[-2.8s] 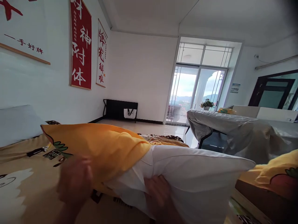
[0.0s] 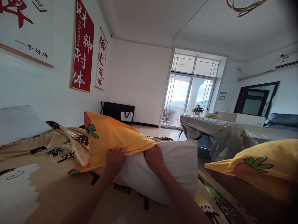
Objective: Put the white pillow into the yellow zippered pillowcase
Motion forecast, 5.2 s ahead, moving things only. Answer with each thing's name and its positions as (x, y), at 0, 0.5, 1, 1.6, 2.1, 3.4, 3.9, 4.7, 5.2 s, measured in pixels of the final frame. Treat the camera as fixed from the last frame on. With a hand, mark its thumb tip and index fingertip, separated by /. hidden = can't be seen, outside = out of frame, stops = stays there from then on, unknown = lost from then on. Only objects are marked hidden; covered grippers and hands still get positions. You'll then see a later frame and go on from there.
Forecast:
white pillow: (164, 169) (164, 170) (164, 168) (169, 172) (168, 183) (170, 197) (167, 183) (160, 178) (163, 171)
yellow zippered pillowcase: (112, 138) (113, 139) (111, 148) (109, 148) (104, 157) (110, 158) (110, 145) (93, 150) (100, 145)
left hand: (122, 154)/(123, 151) (125, 152)/(130, 149) (127, 165)/(131, 166) (135, 166)/(138, 168) (133, 182)/(136, 179) (68, 142)/(69, 144) (71, 115)/(67, 119) (134, 153)/(139, 151) (140, 148)/(142, 150)
right hand: (146, 150)/(144, 150) (145, 151)/(144, 151) (145, 151)/(143, 151) (141, 157)/(138, 153) (142, 144)/(141, 143) (144, 150)/(146, 148) (157, 133)/(162, 134) (156, 141)/(157, 135) (137, 182)/(137, 158)

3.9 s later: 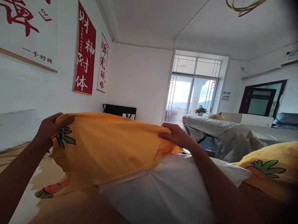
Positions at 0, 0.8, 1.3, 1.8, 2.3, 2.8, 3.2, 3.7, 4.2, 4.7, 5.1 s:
white pillow: (170, 190) (163, 184) (166, 176) (163, 175) (158, 172) (169, 170) (163, 183) (161, 191) (159, 186) (158, 184) (149, 189)
yellow zippered pillowcase: (112, 148) (95, 153) (102, 149) (106, 153) (109, 157) (105, 165) (97, 179) (92, 190) (100, 184) (98, 177) (92, 187)
left hand: (73, 119)/(70, 123) (136, 156)/(141, 154) (142, 152)/(144, 153) unknown
right hand: (158, 136)/(164, 138) (158, 144)/(159, 138) (139, 188)/(139, 162) (141, 168)/(142, 157) (148, 192)/(143, 177) (139, 161)/(136, 159) (131, 185)/(127, 182) (143, 221)/(134, 207) (147, 192)/(138, 184) (134, 178)/(131, 171) (130, 212)/(126, 200)

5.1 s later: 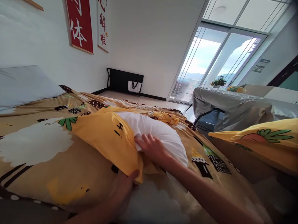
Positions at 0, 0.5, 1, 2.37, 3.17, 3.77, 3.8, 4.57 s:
white pillow: (156, 137) (156, 148) (158, 148) (139, 142) (137, 168) stops
yellow zippered pillowcase: (109, 131) (104, 139) (103, 135) (133, 113) (136, 113) (132, 134) stops
right hand: (140, 149)/(136, 143) (158, 134)/(157, 127) (169, 137)/(167, 139) (132, 170)/(132, 167) (176, 122)/(173, 121) (178, 163)/(179, 171) (179, 163)/(179, 170) (172, 153)/(166, 144)

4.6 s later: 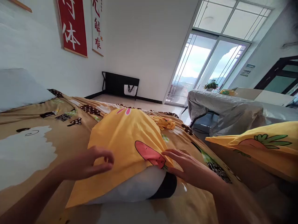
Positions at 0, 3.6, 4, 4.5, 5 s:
yellow zippered pillowcase: (123, 146) (123, 146) (135, 119) (132, 120) (130, 123)
left hand: (111, 164)/(110, 167) (104, 121)/(99, 120) (107, 125)/(111, 122) (103, 121)/(102, 115) (99, 117)/(98, 117)
right hand: (169, 168)/(162, 156) (164, 128)/(166, 130) (163, 126)/(160, 124) (160, 126)/(159, 122) (166, 127)/(169, 138)

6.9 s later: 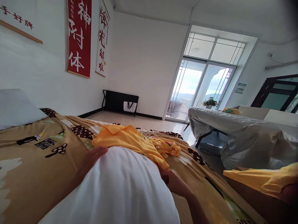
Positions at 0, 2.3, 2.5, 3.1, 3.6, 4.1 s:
white pillow: hidden (130, 187) (134, 180) (132, 184) (130, 187) (130, 188)

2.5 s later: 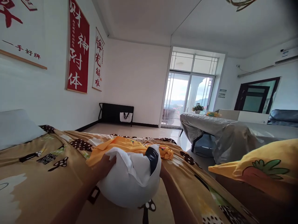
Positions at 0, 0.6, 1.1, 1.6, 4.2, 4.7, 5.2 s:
white pillow: (130, 177) (129, 180) (128, 182) (127, 182) (122, 188) (120, 188) (123, 193)

